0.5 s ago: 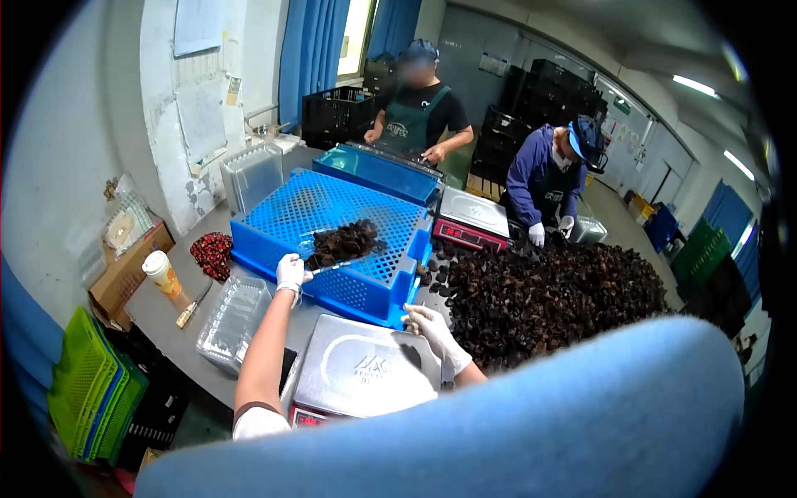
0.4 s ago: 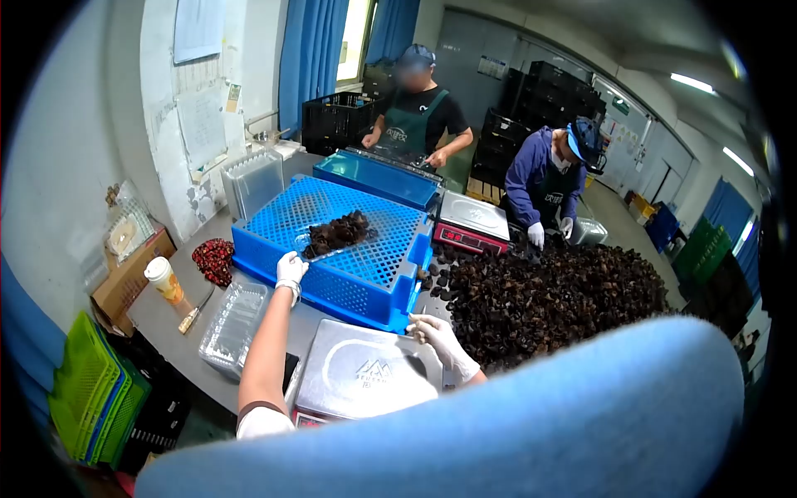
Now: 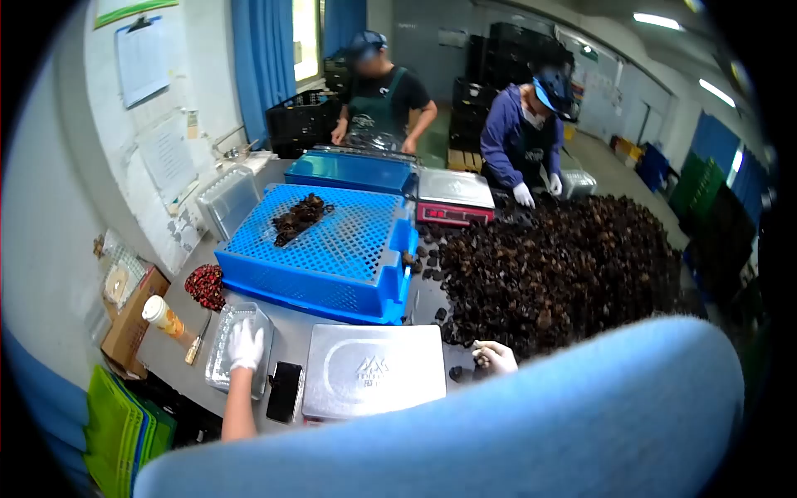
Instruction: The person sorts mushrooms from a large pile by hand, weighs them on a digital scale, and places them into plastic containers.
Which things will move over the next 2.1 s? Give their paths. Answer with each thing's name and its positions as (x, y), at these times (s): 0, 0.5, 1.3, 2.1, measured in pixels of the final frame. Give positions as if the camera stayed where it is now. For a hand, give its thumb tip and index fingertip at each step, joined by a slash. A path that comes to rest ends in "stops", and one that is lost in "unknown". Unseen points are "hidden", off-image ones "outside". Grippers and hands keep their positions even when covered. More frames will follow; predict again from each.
clear ribbed plastic container: (239, 349) (243, 344) (360, 380) hidden
dark brown mushroom piece: hidden hidden (416, 377) (393, 382)
left hand: (258, 329)/(248, 321) (242, 345)/(239, 346) (370, 410)/(372, 403) unknown
right hand: (479, 348)/(473, 344) (445, 391)/(445, 377) (416, 377)/(413, 359) (423, 327)/(423, 324)

